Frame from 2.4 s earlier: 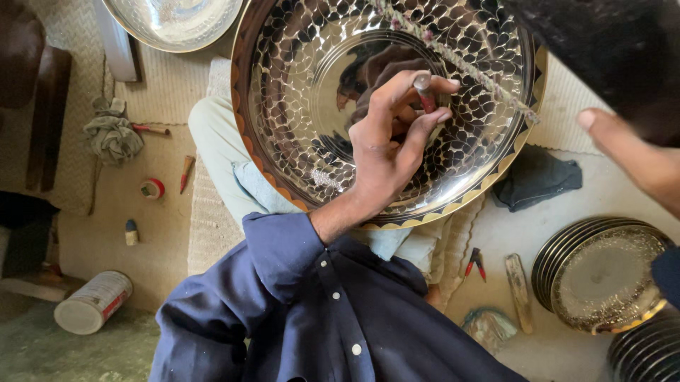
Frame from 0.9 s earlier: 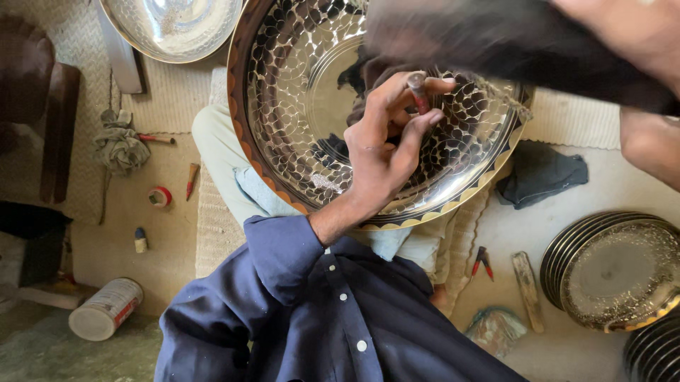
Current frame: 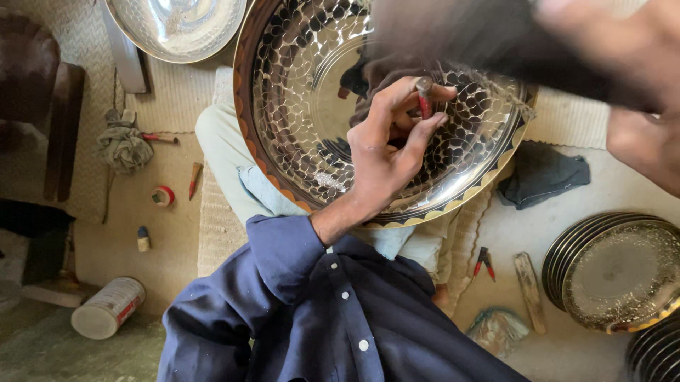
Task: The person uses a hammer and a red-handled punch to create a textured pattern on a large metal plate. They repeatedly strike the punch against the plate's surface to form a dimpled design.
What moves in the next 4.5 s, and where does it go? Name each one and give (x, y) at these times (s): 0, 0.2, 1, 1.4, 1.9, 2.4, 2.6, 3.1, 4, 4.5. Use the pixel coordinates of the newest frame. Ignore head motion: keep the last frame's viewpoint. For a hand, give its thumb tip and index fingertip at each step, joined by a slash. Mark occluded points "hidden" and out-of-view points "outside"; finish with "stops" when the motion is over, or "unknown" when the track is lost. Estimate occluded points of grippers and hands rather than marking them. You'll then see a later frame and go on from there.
red-handled metal punch: (425, 101) (424, 102) (424, 105) (424, 107) (424, 106) (424, 111) (421, 111) (423, 107) (422, 116) (426, 113)
dark wooden block hammer: (510, 45) (495, 55) (521, 46) (496, 59) (486, 66) (487, 73) (486, 75) (528, 56) (486, 86) (519, 61)
left hand: (434, 115)/(416, 84) (430, 116)/(417, 87) (432, 120)/(420, 86) (429, 121)/(419, 86) (430, 125)/(419, 94) (430, 122)/(423, 89) (428, 124)/(421, 92) (428, 125)/(423, 90) (426, 127)/(427, 86) (424, 130)/(428, 89)
right hand: (573, 103)/(527, 21) (603, 98)/(534, 29) (584, 110)/(536, 22) (576, 112)/(535, 27) (580, 117)/(543, 15) (582, 115)/(534, 37) (586, 119)/(534, 32) (579, 114)/(544, 28) (578, 123)/(548, 34) (576, 124)/(555, 34)

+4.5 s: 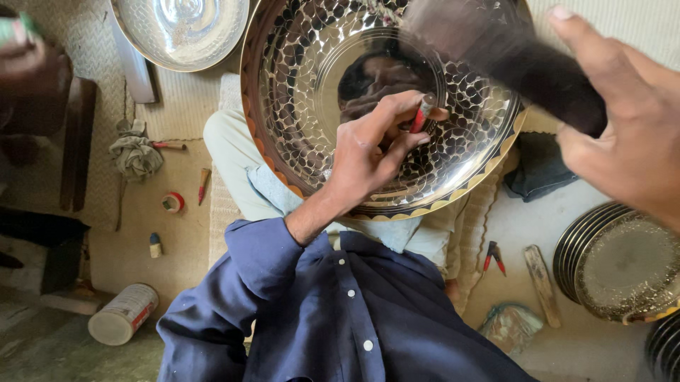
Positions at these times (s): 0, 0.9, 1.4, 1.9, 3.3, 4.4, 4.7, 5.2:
red-handled metal punch: (421, 116) (420, 123) (419, 129) (420, 131) (420, 134) (416, 142) (410, 144) (411, 145)
dark wooden block hammer: (510, 62) (521, 64) (485, 103) (529, 83) (504, 118) (548, 121) (498, 142) (527, 146)
left hand: (421, 133)/(422, 92) (420, 143)/(421, 103) (416, 146)/(422, 107) (416, 147)/(425, 104) (411, 151)/(425, 117) (404, 156)/(426, 120) (403, 159)/(426, 123) (401, 162)/(426, 127)
right hand: (570, 121)/(542, 34) (579, 134)/(523, 64) (568, 142)/(530, 69) (556, 151)/(559, 70) (557, 160)/(545, 90) (556, 168)/(569, 107) (550, 175)/(566, 118) (545, 189)/(561, 129)

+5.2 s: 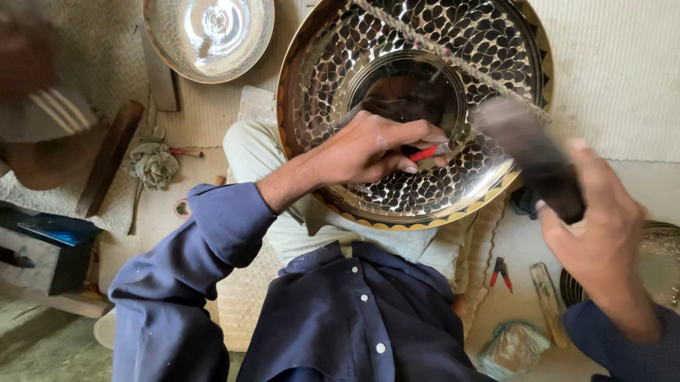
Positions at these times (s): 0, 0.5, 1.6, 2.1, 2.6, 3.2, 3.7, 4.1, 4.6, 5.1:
red-handled metal punch: (427, 153) (426, 156) (426, 167) (426, 173) (424, 176) stops
dark wooden block hammer: (533, 157) (547, 163) (503, 190) (537, 200) (535, 206) (543, 220) (505, 214) (497, 213) (543, 228) (499, 220)
left hand: (416, 168)/(443, 136) (411, 168)/(444, 140) (411, 177)/(447, 154) (408, 186)/(449, 160) (400, 185)/(448, 167) (405, 192)/(447, 171) (408, 193)/(451, 172) (406, 193)/(448, 172) (400, 185)/(448, 174) (402, 184)/(449, 175)
right hand: (548, 198)/(566, 142) (526, 204)/(567, 149) (525, 225)/(557, 182) (516, 230)/(561, 188) (510, 240)/(553, 202) (490, 251)/(559, 211) (497, 256)/(542, 215) (494, 256)/(535, 216) (491, 254)/(551, 219) (498, 256)/(553, 222)

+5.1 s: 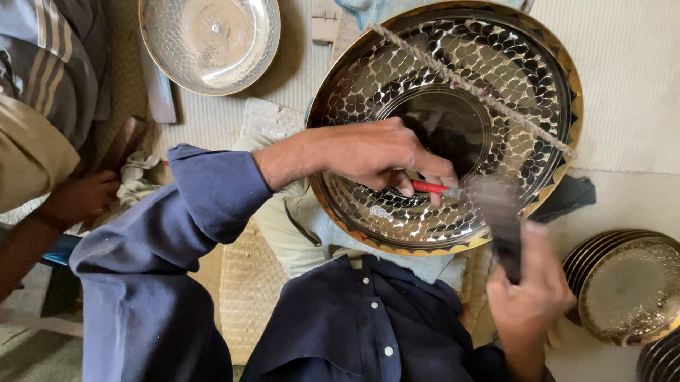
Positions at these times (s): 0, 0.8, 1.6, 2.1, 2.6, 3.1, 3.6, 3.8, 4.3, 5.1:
red-handled metal punch: (432, 188) (432, 185) (434, 180) (433, 178) (432, 177) (431, 176) (433, 172) (413, 87) (262, 118) (269, 116)
dark wooden block hammer: (501, 225) (541, 232) (522, 230) (517, 225) (504, 216) (539, 226) (495, 213) (548, 267) (471, 256) (475, 264)
left hand: (411, 193)/(458, 184) (412, 191)/(453, 186) (406, 176)/(458, 176) (413, 184)/(455, 178) (410, 180)/(450, 179) (405, 178)/(451, 175) (412, 170)/(456, 178) (395, 102)/(409, 87) (257, 124)/(262, 111) (259, 130)/(268, 108)
right hand: (501, 259)/(552, 226) (493, 259)/(544, 225) (504, 256)/(547, 226) (497, 254)/(551, 221) (499, 254)/(538, 218) (502, 253)/(546, 222) (509, 257)/(531, 224) (511, 247)/(547, 247) (478, 267)/(482, 236) (478, 282)/(476, 263)

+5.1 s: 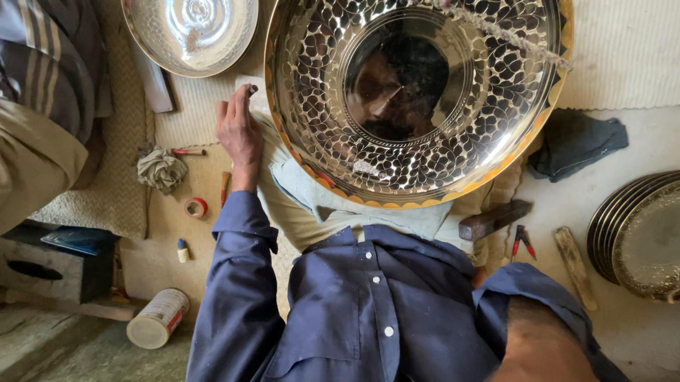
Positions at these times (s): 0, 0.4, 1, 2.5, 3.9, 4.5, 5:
large patterned metal plate: (414, 72) (414, 72) (414, 72) (396, 76) (394, 75) stops
red-handled metal punch: (251, 91) (249, 91) (215, 85) (247, 47) (262, 145) (370, 96) (415, 77)
dark wooden block hammer: (495, 220) (495, 220) (495, 220) (495, 220) (495, 220) (485, 226) (661, 140)
left hand: (244, 108)/(248, 82) (241, 102)/(247, 82) (217, 80)/(201, 56) (253, 43)/(237, 66) (264, 128)/(254, 158) (373, 118)/(371, 93) (437, 94)/(404, 61)
right hand: (487, 246)/(481, 224) (482, 246)/(478, 235) (492, 220)/(485, 221) (496, 174)/(487, 198) (547, 106)/(536, 134) (519, 241)/(504, 208) (583, 185)/(605, 167)

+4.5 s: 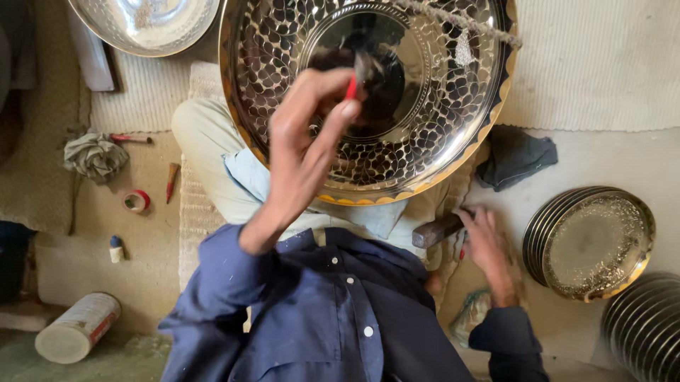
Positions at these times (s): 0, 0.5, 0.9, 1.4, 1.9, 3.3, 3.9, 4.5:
red-handled metal punch: (355, 82) (396, 71) (397, 79) (403, 79) (405, 77) (410, 80) (417, 85) (418, 89)
dark wooden block hammer: (441, 228) (590, 151) (622, 95) (632, 50) (515, 40) (510, 38) (554, 46) (562, 52)
left hand: (356, 105)/(356, 78) (414, 90)/(387, 53) (410, 94)/(386, 60) (410, 94)/(395, 60) (411, 94)/(395, 53) (416, 96)/(411, 57) (419, 102)/(416, 64) (416, 107)/(421, 68)
right hand: (469, 243)/(458, 212) (527, 189)/(545, 174) (559, 138)/(574, 128) (575, 96)/(596, 87) (552, 101)/(557, 61) (552, 87)/(542, 5) (592, 102)/(547, 28) (568, 103)/(559, 24)

